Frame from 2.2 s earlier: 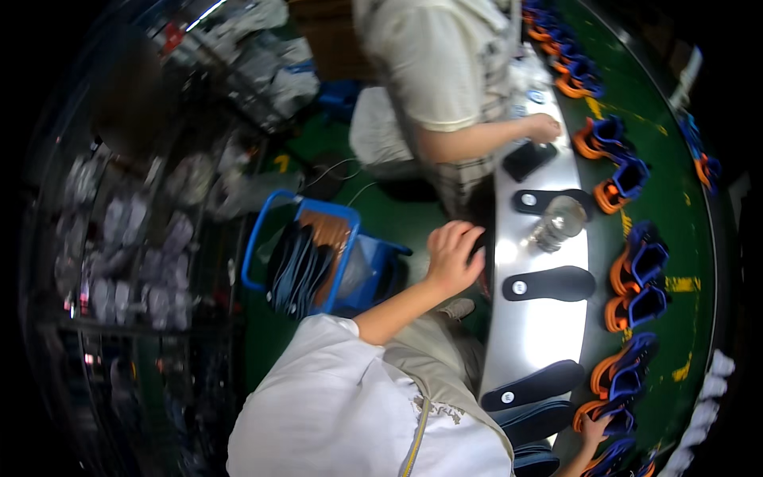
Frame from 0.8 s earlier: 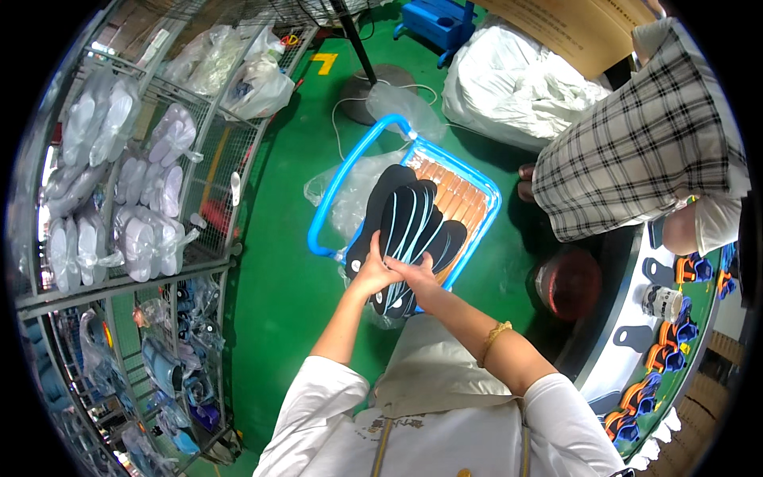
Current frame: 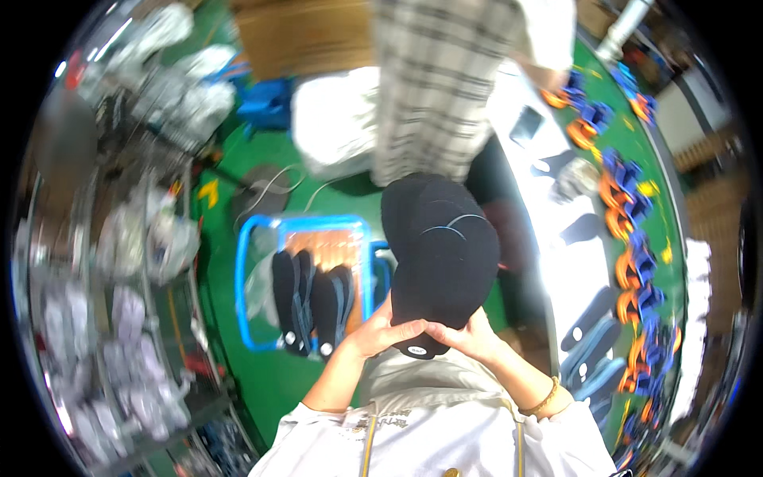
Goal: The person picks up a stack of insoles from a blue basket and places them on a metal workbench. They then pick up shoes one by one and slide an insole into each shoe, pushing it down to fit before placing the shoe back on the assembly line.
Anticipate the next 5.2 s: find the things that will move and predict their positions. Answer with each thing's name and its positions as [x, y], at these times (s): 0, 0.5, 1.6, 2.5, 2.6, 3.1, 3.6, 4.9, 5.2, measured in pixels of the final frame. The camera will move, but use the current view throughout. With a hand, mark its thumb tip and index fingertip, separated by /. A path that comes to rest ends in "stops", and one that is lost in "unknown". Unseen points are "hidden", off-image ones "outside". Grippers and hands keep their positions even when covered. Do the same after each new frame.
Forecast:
stack of black insoles with blue edges: [439, 256] [576, 312] [588, 281] [572, 280] [568, 263] [566, 260] [553, 261] [589, 289] [592, 279]
left hand: [422, 325]/[414, 277] [626, 285]/[627, 307] [654, 316]/[654, 301] [641, 287]/[631, 303] [639, 279]/[630, 291] [642, 267]/[634, 294] [627, 273]/[624, 283] [656, 326]/[658, 319] [657, 312]/[660, 302]
right hand: [427, 330]/[434, 281] [622, 341]/[645, 334] [651, 321]/[654, 323] [640, 329]/[642, 330] [644, 352]/[645, 353] [615, 395]/[615, 395] [574, 366]/[602, 367] [630, 337]/[644, 330] [621, 350]/[626, 358]

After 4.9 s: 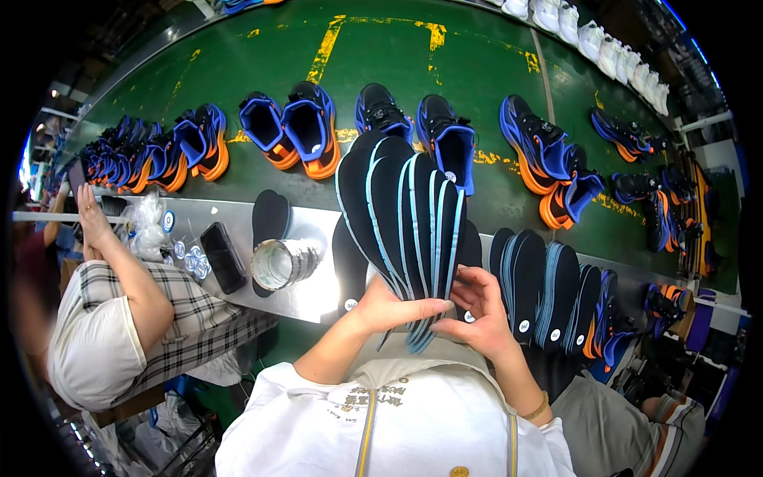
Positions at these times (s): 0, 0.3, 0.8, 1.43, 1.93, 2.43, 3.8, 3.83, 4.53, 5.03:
stack of black insoles with blue edges: [402, 227] [373, 221] [372, 226] [396, 232] [479, 242] [451, 232] [444, 234] [435, 237] [476, 235] [473, 253]
left hand: [442, 304]/[449, 262] [420, 289]/[418, 251] [424, 284]/[419, 250] [409, 253]/[418, 240] [492, 324]/[499, 274] [487, 316]/[495, 280] [475, 295]/[470, 262] [466, 292]/[462, 261] [499, 319]/[500, 288] [487, 291]/[489, 269]
right hand: [435, 330]/[461, 268] [474, 291]/[504, 262] [417, 320]/[443, 262] [556, 286]/[572, 282] [485, 282]/[505, 252] [483, 326]/[509, 272] [522, 297]/[533, 280] [533, 294]/[543, 279] [509, 312]/[524, 273] [523, 288]/[539, 259]

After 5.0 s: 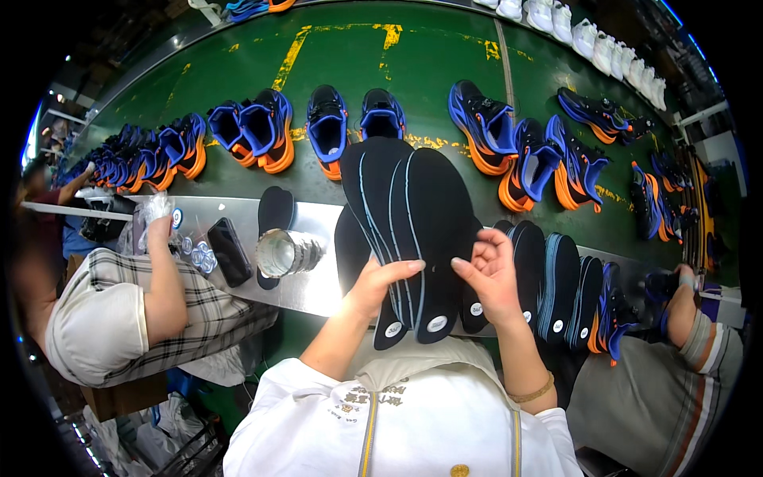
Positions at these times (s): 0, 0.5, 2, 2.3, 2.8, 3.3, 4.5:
stack of black insoles with blue edges: [405, 233] [436, 237] [432, 235] [402, 232] [461, 225] [491, 232] [479, 249]
left hand: [416, 267]/[425, 248] [418, 310]/[442, 280] [399, 251]/[432, 242] [351, 243]/[414, 234] [483, 281]/[483, 255] [510, 303]/[497, 264] [436, 255]/[491, 255]
right hand: [458, 265]/[478, 238] [497, 266]/[496, 243] [478, 296]/[482, 283] [499, 273]/[511, 250] [490, 304]/[508, 255] [492, 319]/[508, 268] [585, 309]/[589, 302]

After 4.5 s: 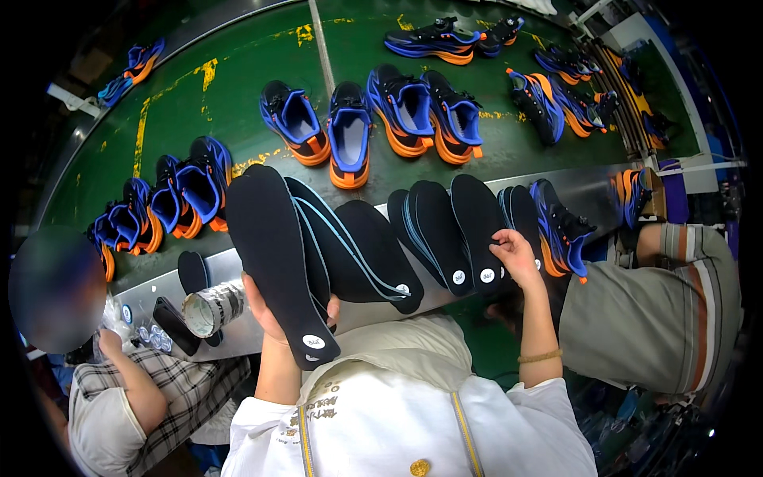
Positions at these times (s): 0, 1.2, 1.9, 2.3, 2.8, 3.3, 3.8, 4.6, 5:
stack of black insoles with blue edges: [284, 256] [285, 251] [311, 238] [333, 234] [313, 244] [332, 274] [326, 252] [364, 229] [354, 214]
left hand: [247, 280]/[296, 258] [271, 289]/[303, 252] [274, 312]/[310, 277] [349, 312]/[310, 252] [260, 285]/[320, 256] [265, 289]/[330, 280] [288, 260]/[346, 240] [297, 305]/[372, 245] [375, 317]/[316, 233]
right hand: [491, 249]/[495, 239] [332, 292]/[334, 258] [400, 237]/[406, 206] [330, 316]/[336, 226] [483, 220]/[513, 186] [498, 212]/[513, 189] [490, 196]/[484, 152] [448, 249]/[445, 216] [373, 342]/[366, 249]

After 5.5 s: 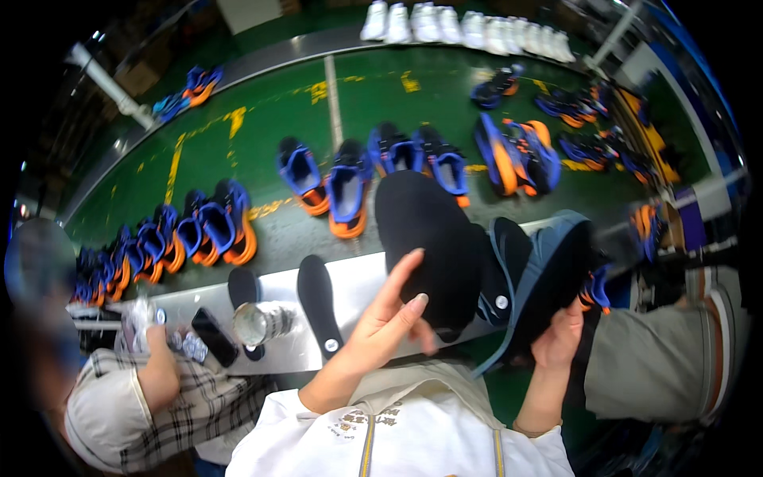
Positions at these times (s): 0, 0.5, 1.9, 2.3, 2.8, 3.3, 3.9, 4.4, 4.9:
stack of black insoles with blue edges: [435, 250] [605, 403] outside hidden hidden hidden hidden hidden hidden
black, blue and orange sneaker: [303, 175] [303, 175] [303, 175] [303, 175] [303, 175] [303, 175] [296, 139] [354, 140] [371, 169]
black, blue and orange sneaker: [348, 187] [348, 187] [348, 187] [348, 187] [348, 187] [348, 187] [341, 142] [387, 131] [387, 131]
black, blue and orange sneaker: [396, 149] [396, 149] [396, 149] [396, 149] [396, 149] [396, 149] [411, 148] [440, 136] [440, 136]
black, blue and orange sneaker: [444, 163] [444, 163] [444, 163] [444, 163] [444, 163] [444, 163] [448, 135] [476, 132] [476, 132]
black insole with blue underside: hidden hidden hidden hidden hidden hidden hidden [516, 255] [406, 171]
left hand: [425, 306]/[420, 256] [616, 436]/[626, 419] [584, 429]/[582, 420] [528, 403]/[520, 392] [442, 409]/[438, 402] [349, 264]/[328, 238] [363, 176]/[346, 169] [357, 144]/[338, 116] [355, 145]/[358, 158]
right hand: [551, 316]/[556, 284] [613, 442]/[624, 441] outside [567, 422]/[568, 412] [533, 378]/[527, 364] [491, 254]/[490, 228] [440, 193]/[444, 170] [514, 298]/[528, 278] [437, 196]/[439, 189]

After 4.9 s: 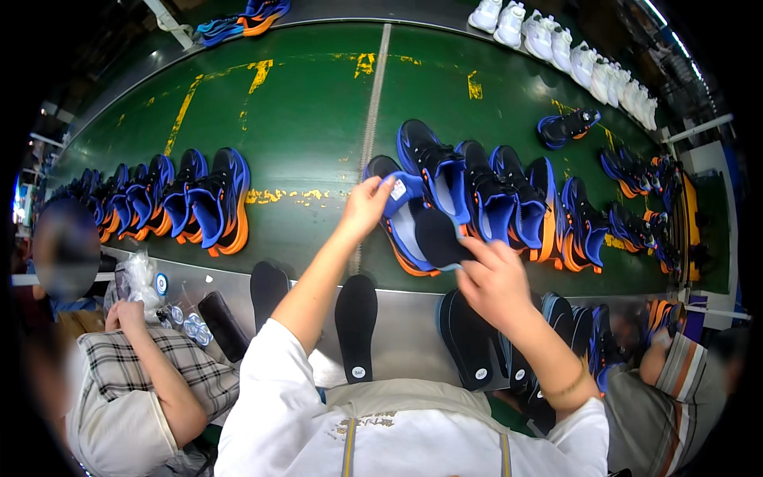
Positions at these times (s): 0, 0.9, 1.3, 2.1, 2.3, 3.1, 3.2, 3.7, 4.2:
black, blue and orange sneaker: [403, 217] [405, 217] [402, 222] [387, 207] [388, 216] [384, 221] [386, 220] [386, 217] [354, 183]
black, blue and orange sneaker: [545, 209] [545, 209] [545, 209] [545, 209] [545, 209] [545, 209] [545, 209] [555, 202] [616, 194]
black insole with blue underside: [441, 238] [419, 222] [416, 226] hidden hidden hidden hidden [388, 231] [350, 202]
left hand: [391, 178]/[391, 192] [394, 186]/[387, 200] [389, 191]/[387, 198] [406, 243]/[411, 230] [411, 276]/[409, 270] [403, 276]/[406, 274] [406, 274]/[409, 272] [426, 284]/[410, 261] [456, 225]/[448, 204]
right hand: [465, 275]/[469, 269] [408, 242]/[409, 239] [414, 251]/[417, 249] [436, 298]/[438, 287] [430, 296]/[430, 279] [431, 304]/[430, 286] [430, 299]/[429, 281] [549, 236]/[572, 230] [525, 246]/[529, 229]

